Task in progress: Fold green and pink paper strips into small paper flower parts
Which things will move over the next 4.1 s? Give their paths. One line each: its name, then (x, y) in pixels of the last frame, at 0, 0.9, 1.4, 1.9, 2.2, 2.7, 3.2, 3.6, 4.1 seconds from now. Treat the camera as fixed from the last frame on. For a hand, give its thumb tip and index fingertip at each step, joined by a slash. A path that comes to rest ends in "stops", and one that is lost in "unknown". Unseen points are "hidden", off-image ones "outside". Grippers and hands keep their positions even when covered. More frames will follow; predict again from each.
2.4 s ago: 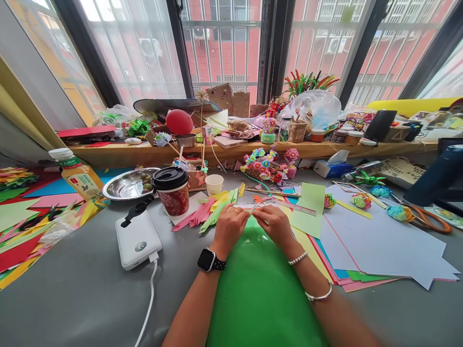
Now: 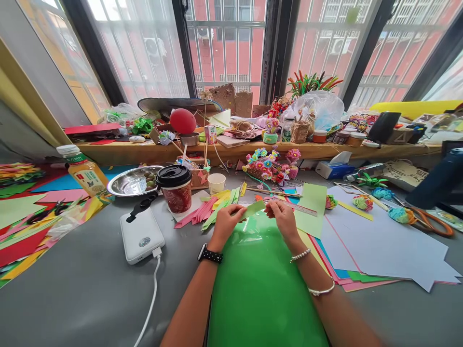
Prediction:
left hand: (248, 209)/(248, 212) (232, 199)/(233, 202) (250, 212)/(250, 213) (242, 207)/(243, 209) (251, 212)/(251, 213) (248, 211)/(250, 209) (237, 205)/(238, 206) (247, 209)/(245, 196) (249, 210)/(249, 205)
right hand: (271, 199)/(266, 207) (276, 198)/(271, 202) (257, 212)/(256, 209) (272, 203)/(270, 205) (257, 212)/(255, 213) (257, 212)/(254, 213) (273, 199)/(270, 200) (258, 209)/(257, 213) (249, 224)/(248, 219)

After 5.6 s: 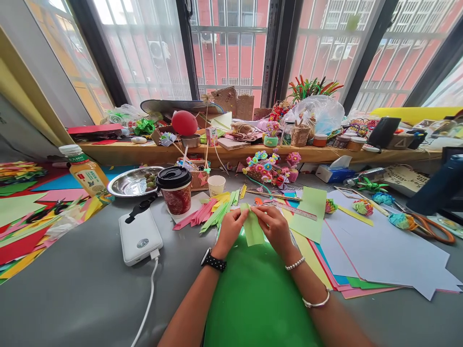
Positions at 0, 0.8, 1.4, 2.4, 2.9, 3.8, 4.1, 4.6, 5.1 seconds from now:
small light green paper strip: (253, 227) (250, 228) (249, 228) (251, 233) (250, 235) (246, 233) (249, 228) (253, 201) (246, 200)
left hand: (249, 210)/(242, 223) (251, 212)/(250, 219) (252, 212)/(250, 219) (258, 218)/(258, 222) (258, 219)/(256, 229) (256, 218)/(253, 228) (256, 221)/(255, 222) (252, 213)/(249, 210) (250, 210)/(250, 210)
right hand: (259, 216)/(248, 208) (258, 213)/(251, 208) (258, 217)/(248, 209) (257, 213)/(256, 217) (259, 211)/(259, 218) (256, 213)/(262, 224) (260, 211)/(264, 220) (267, 203)/(268, 209) (253, 215)/(252, 221)

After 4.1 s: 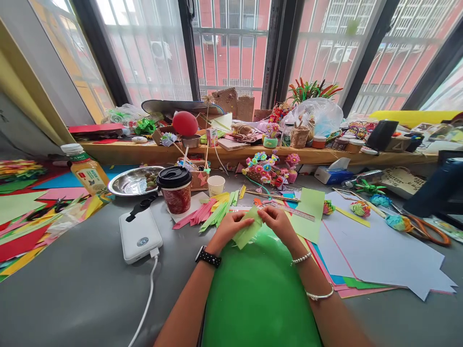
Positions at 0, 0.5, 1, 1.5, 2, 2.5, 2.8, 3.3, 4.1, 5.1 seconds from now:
small light green paper strip: (247, 228) (252, 201) (244, 201) (249, 199) (255, 202) (253, 202) (250, 200) (250, 200) (255, 202) (259, 203)
left hand: (255, 221)/(253, 223) (250, 213)/(248, 210) (248, 210)/(249, 210) (248, 211)/(245, 207) (253, 215)/(245, 203) (256, 221)/(248, 209) (255, 218)/(246, 206) (256, 219)/(247, 207) (256, 221)/(247, 207) (259, 222)/(251, 209)
right hand: (259, 212)/(262, 220) (266, 204)/(266, 209) (251, 215)/(250, 221) (255, 221)/(248, 216) (255, 217)/(252, 219) (254, 217)/(254, 218) (255, 214)/(256, 210) (254, 213)/(253, 219) (252, 215)/(250, 219) (259, 209)/(254, 212)

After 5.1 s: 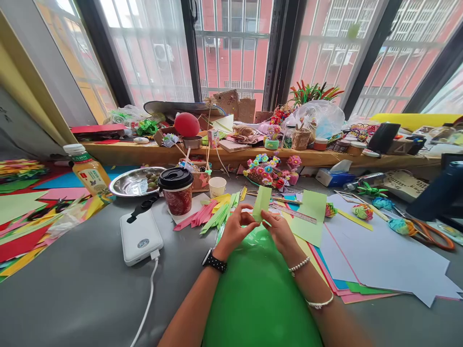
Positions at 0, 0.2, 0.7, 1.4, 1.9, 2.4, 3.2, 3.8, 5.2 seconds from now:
small light green paper strip: (261, 204) (261, 204) (244, 218) (253, 228) (252, 229) (252, 228) (256, 236) (254, 236) (252, 235)
left hand: (261, 224)/(253, 210) (260, 223)/(253, 210) (246, 209)/(247, 212) (254, 214)/(254, 224) (252, 211)/(251, 222) (254, 214)/(252, 223) (261, 224)/(256, 233) (261, 223)/(259, 230) (258, 222)/(258, 226)
right hand: (261, 211)/(257, 213) (261, 212)/(259, 217) (249, 224)/(250, 229) (261, 215)/(254, 211) (259, 219)/(249, 212) (259, 218)/(249, 212) (258, 216)/(257, 217) (259, 215)/(258, 219) (259, 218)/(261, 222)

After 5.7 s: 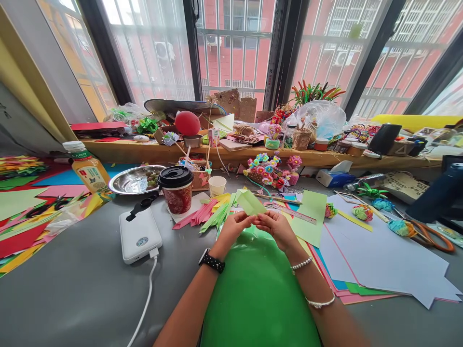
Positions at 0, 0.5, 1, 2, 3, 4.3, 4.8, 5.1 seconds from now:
left hand: (257, 217)/(256, 219) (251, 214)/(245, 208) (253, 218)/(242, 204) (257, 223)/(247, 207) stops
right hand: (257, 214)/(259, 218) (261, 215)/(256, 208) (257, 222)/(252, 220) (256, 218)/(256, 221) stops

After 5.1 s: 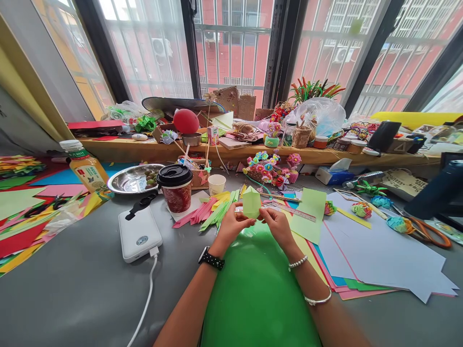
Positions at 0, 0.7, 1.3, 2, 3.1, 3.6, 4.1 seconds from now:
small light green paper strip: (251, 203) (257, 202) (254, 204) (256, 218) (251, 216) (251, 218) (251, 220)
left hand: (258, 221)/(247, 206) (257, 222)/(246, 206) (258, 222)/(250, 208) (251, 224)/(246, 229) (244, 211)/(244, 212) (244, 215)/(245, 212) (244, 219)/(246, 215)
right hand: (260, 208)/(257, 219) (258, 210)/(261, 221) (260, 209)/(259, 221) (270, 203)/(264, 208) (262, 211)/(261, 212) (262, 214)/(259, 210) (260, 217)/(256, 211)

